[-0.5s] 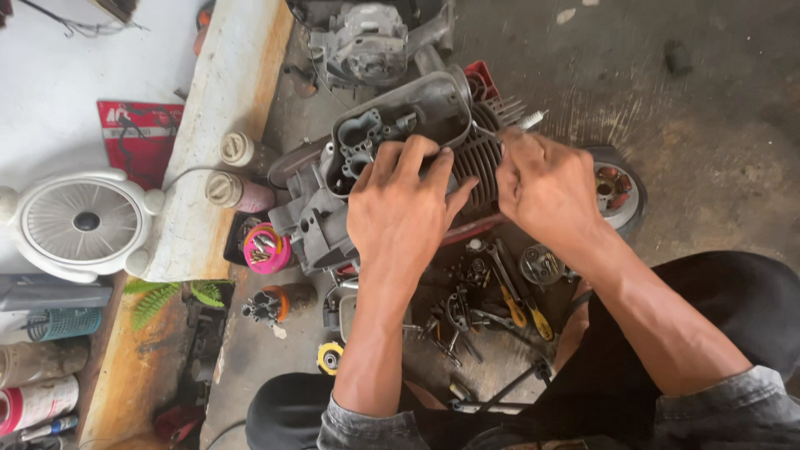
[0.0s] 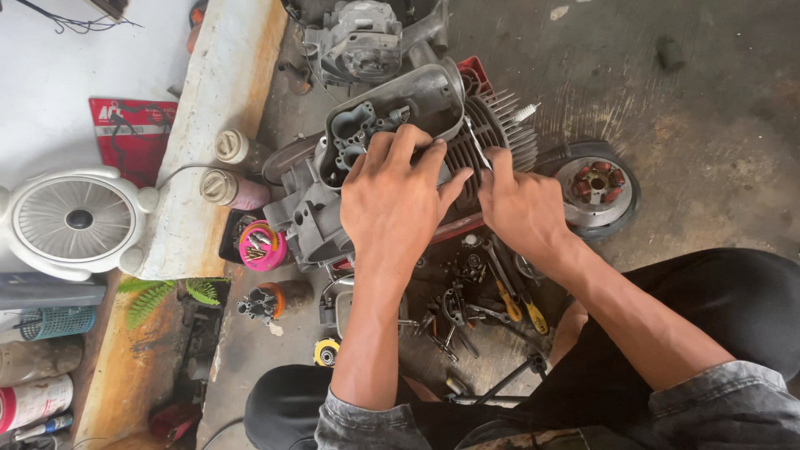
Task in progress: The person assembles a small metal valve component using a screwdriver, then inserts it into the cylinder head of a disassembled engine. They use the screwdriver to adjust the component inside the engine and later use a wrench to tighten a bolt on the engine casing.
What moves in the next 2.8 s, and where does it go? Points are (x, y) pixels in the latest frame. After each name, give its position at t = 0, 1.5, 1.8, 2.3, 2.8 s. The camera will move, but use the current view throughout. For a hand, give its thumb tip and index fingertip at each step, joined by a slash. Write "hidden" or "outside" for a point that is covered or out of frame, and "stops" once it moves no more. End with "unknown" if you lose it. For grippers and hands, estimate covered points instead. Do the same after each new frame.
small silver wrench: (479, 146) (479, 139) (483, 143) (490, 129) (479, 137)
right hand: (492, 177)/(490, 155) (494, 167)/(499, 155) (501, 174)/(504, 165) (503, 135)/(506, 142) (497, 168)/(503, 164)

